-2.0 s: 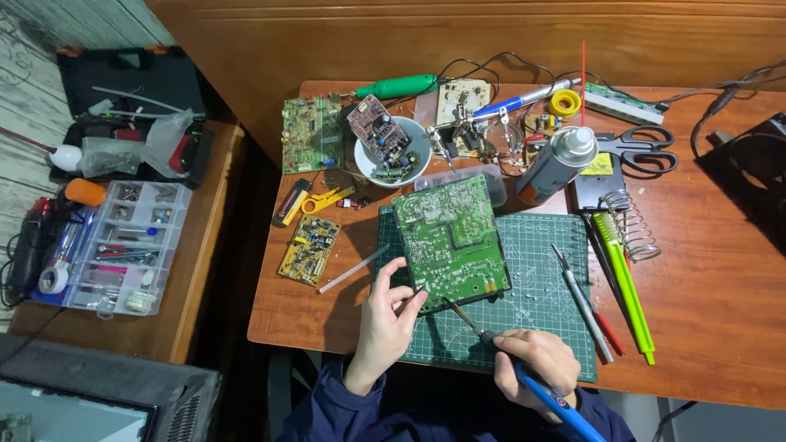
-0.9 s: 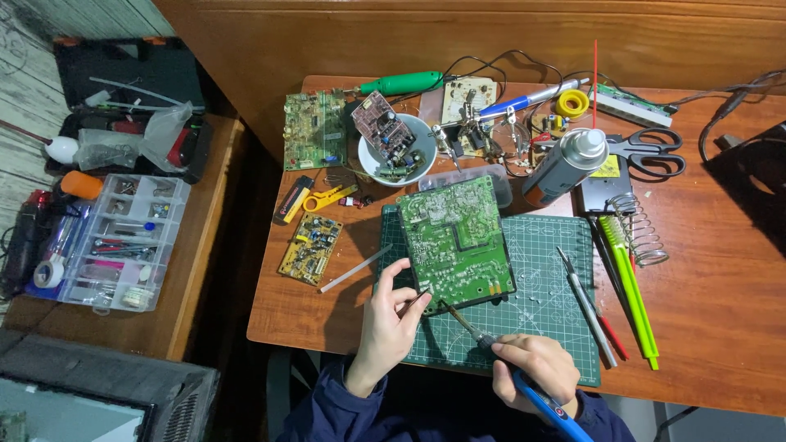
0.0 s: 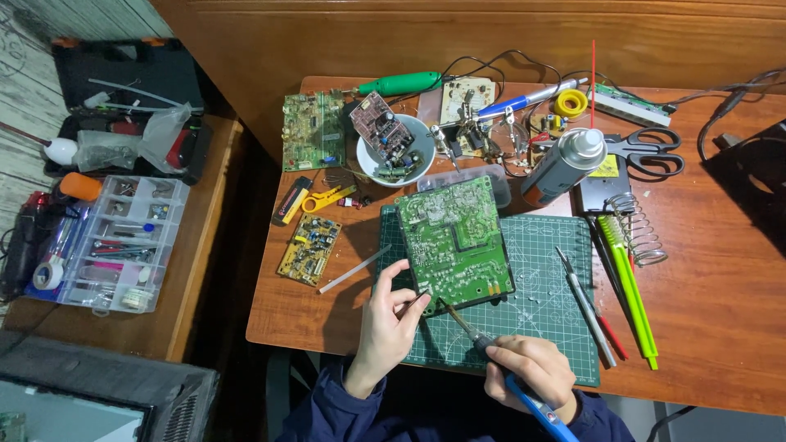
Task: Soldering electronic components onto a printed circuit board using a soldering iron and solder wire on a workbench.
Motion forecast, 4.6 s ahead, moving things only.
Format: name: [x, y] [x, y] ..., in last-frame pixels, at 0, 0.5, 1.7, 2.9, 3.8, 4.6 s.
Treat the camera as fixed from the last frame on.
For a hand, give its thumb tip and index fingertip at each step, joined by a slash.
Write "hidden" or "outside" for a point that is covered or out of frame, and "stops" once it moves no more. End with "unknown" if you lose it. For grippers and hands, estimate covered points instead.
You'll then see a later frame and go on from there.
right hand: [488, 357]/[488, 350] [486, 357]/[485, 355] [507, 351]/[506, 344] [495, 354]/[492, 352] [495, 373]/[493, 361] [506, 368]/[501, 365]

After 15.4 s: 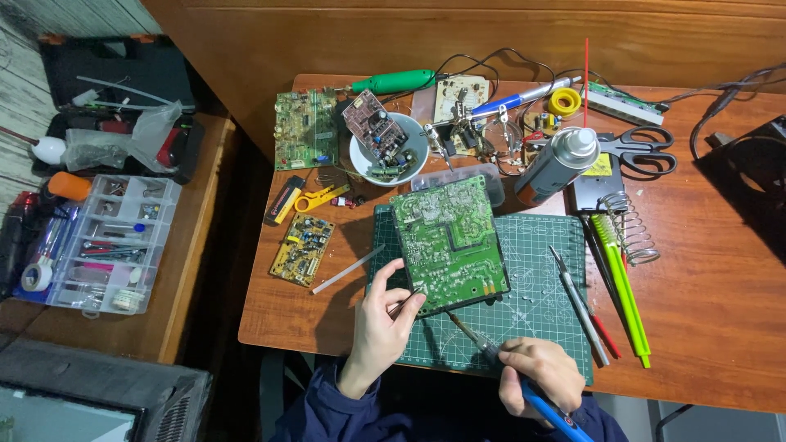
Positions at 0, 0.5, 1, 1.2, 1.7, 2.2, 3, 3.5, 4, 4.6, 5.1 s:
right hand: [508, 360]/[501, 358] [509, 368]/[503, 365] [498, 366]/[500, 368] [499, 362]/[498, 369] [507, 363]/[503, 372] [501, 371]/[504, 370] [516, 364]/[513, 365] [508, 364]/[508, 365] [503, 369]/[506, 368] [496, 377]/[502, 368] [500, 375]/[501, 371]

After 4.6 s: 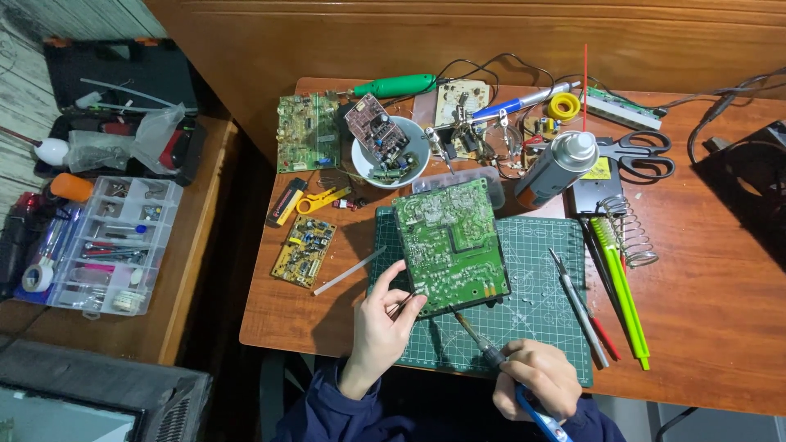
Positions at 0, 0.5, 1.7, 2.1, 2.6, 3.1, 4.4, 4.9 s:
right hand: [496, 378]/[502, 370] [500, 376]/[501, 372] [517, 362]/[515, 363] [515, 363]/[514, 364] [515, 361]/[514, 363] [517, 357]/[513, 358] [505, 377]/[508, 370] [502, 375]/[506, 373]

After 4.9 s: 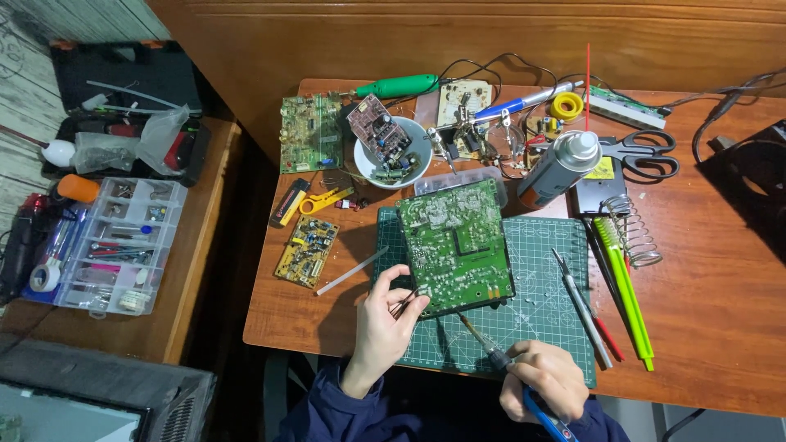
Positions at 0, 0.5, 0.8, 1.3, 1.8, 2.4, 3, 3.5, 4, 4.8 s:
blue-handled soldering iron: [518, 379] [519, 378] [526, 376] [549, 355] [549, 350] [549, 362] [546, 365] [548, 373] [539, 373] [529, 380]
right hand: [504, 375]/[509, 374] [507, 370]/[509, 370] [519, 368]/[516, 370] [539, 340]/[535, 331] [529, 344]/[531, 322] [531, 348]/[531, 340] [530, 350]/[529, 344] [530, 359]/[529, 352] [522, 363]/[523, 358] [515, 365]/[514, 365]

